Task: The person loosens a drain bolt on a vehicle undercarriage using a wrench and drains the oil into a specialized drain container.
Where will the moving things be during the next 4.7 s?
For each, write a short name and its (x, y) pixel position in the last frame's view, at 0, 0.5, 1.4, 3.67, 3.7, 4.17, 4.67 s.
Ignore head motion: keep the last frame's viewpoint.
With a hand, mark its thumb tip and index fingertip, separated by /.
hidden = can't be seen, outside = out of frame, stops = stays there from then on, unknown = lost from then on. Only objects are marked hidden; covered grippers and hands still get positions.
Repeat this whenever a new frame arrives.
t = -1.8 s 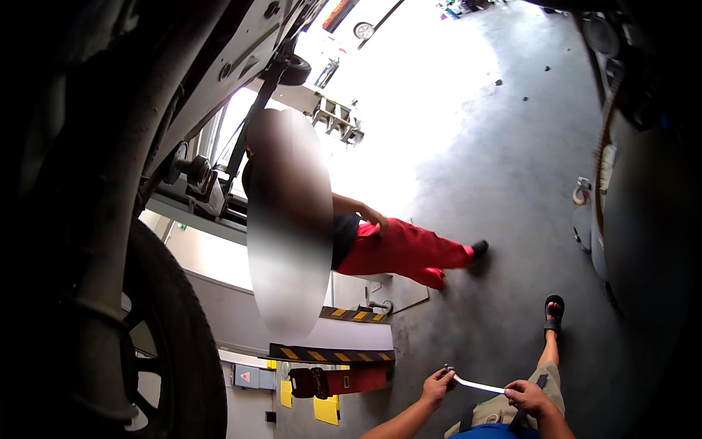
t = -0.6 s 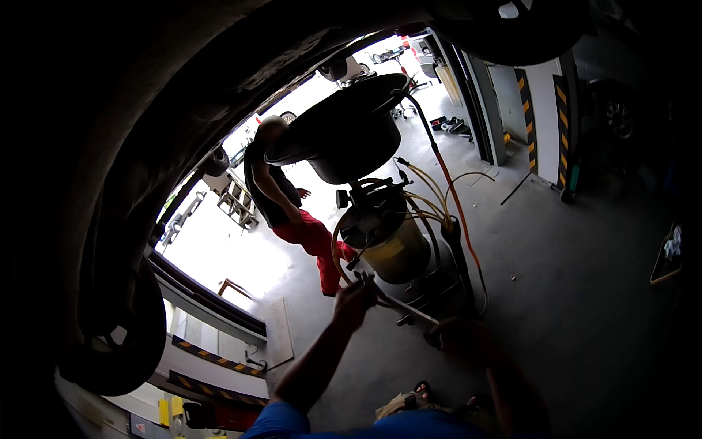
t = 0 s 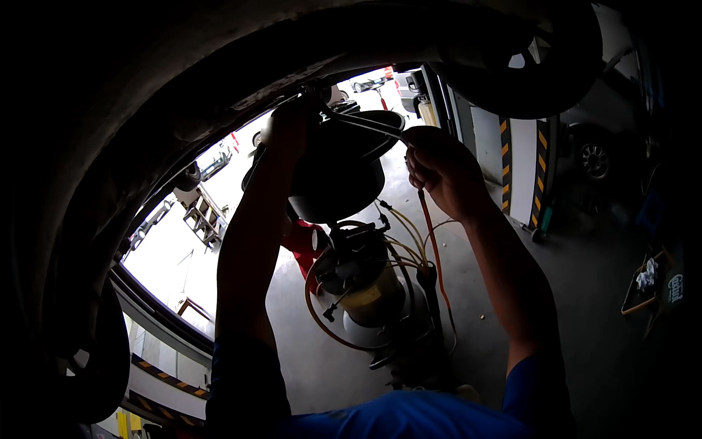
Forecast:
silver offset ring wrench: (367, 125) (366, 99) (374, 101) (355, 89) (352, 91) (326, 88) (334, 84)
left hand: (314, 104)/(312, 104) (309, 80)/(313, 90) (314, 78)/(320, 85) (323, 130)/(319, 120) (330, 138)/(326, 130) (116, 405)/(101, 404) unknown
right hand: (415, 151)/(398, 141) (412, 111)/(398, 109) (417, 106)/(404, 105) (390, 86)/(419, 92) (396, 83)/(421, 87) (395, 77)/(405, 51) (377, 78)/(395, 49)

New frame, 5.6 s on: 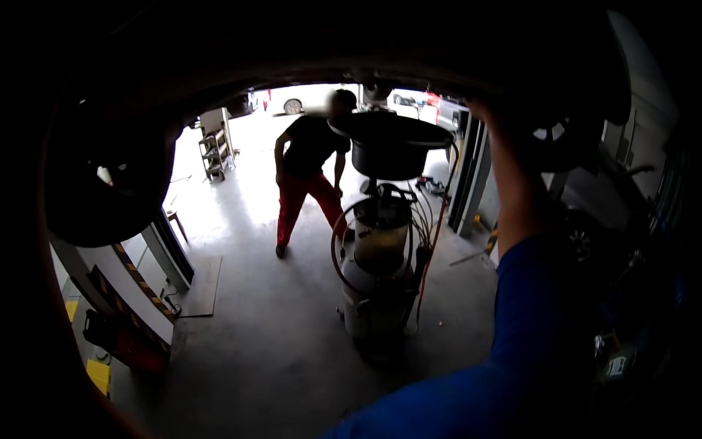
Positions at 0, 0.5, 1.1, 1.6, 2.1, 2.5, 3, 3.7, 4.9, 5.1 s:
silver offset ring wrench: (441, 95) (456, 95) (470, 98) (472, 113) (448, 208) hidden hidden (346, 329) (335, 284) (355, 302)
small silver socket bit: hidden hidden (442, 88) (441, 90) hidden hidden hidden hidden (366, 300) (394, 300)
right hand: (460, 104)/(473, 93) (480, 108)/(488, 104) (489, 106)/(495, 113) (492, 127)/(497, 140) (463, 232)/(462, 239) (436, 234)/(429, 237) (431, 263)/(426, 260) (410, 341)/(405, 345) (371, 302)/(365, 304) (396, 297)/(392, 298)

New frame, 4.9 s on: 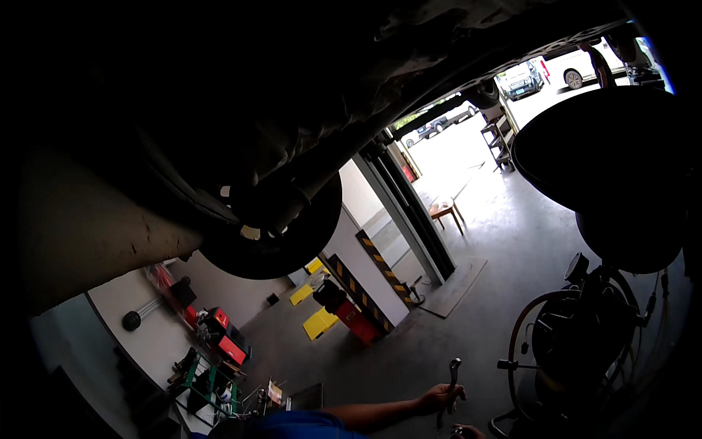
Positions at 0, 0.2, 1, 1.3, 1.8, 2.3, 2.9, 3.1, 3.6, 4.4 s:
silver offset ring wrench: (449, 392) (456, 421) outside outside outside outside outside outside outside (419, 373)
small silver socket bit: (456, 430) outside hidden hidden hidden hidden hidden hidden outside hidden
left hand: (460, 388)/(463, 400) (469, 419)/(468, 429) outside outside (512, 433)/(516, 428) (517, 436)/(521, 431) outside/(517, 433) outside/(512, 436) outside/(509, 437) (414, 387)/(416, 389)
right hand: (455, 437)/(453, 432) outside outside outside outside outside outside outside outside (518, 429)/(528, 431)

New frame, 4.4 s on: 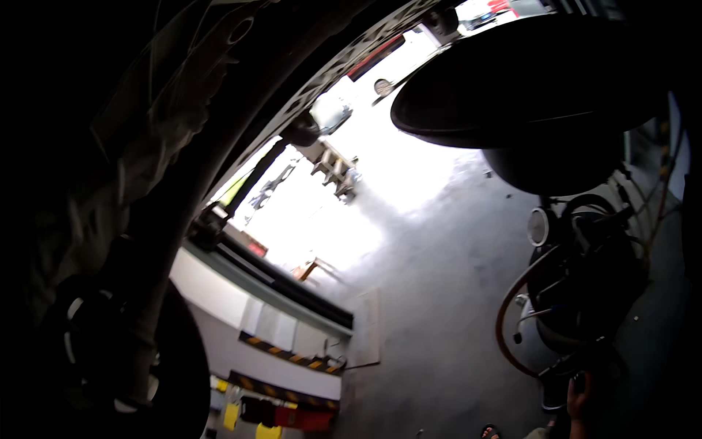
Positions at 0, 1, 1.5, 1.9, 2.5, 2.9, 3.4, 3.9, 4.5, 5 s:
silver offset ring wrench: (419, 435) hidden hidden hidden hidden hidden hidden outside (604, 399) (608, 392)
wheeled oil drain container with black funnel: (581, 252) (581, 252) (581, 252) (581, 252) (581, 252) (581, 252) (581, 252) (581, 252) (592, 274) (590, 281)
left hand: outside (466, 353)/(465, 358) unknown
right hand: (572, 384)/(582, 375) outside outside outside outside unknown

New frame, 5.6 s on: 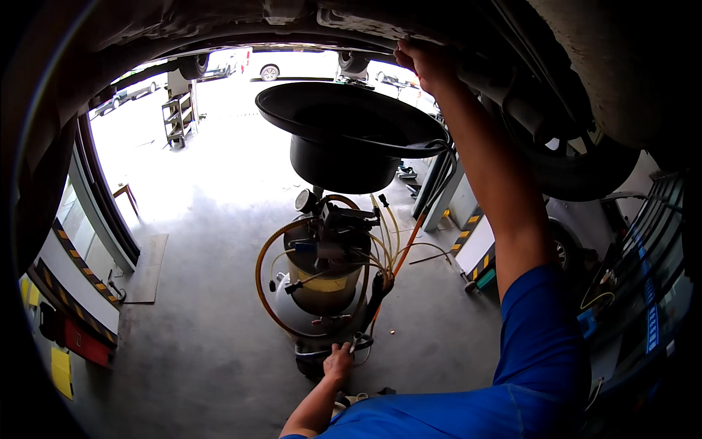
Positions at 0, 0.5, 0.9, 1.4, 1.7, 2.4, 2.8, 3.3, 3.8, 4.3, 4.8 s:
silver offset ring wrench: (351, 349) hidden hidden hidden hidden (328, 365) hidden hidden hidden hidden hidden
small silver socket bit: (405, 43) (390, 29) (392, 25) stops
left hand: (350, 354)/(350, 347) (354, 366)/(357, 353) (351, 367)/(348, 356) (347, 371)/(343, 362) (344, 373)/(339, 364) (334, 374)/(335, 363) (315, 390)/(312, 380) unknown
right hand: (399, 42)/(400, 41) (387, 27)/(386, 29) (382, 25)/(384, 29) (389, 30)/(385, 32) (386, 32)/(388, 36) (396, 28)/(393, 34) (389, 32)/(386, 36) stops

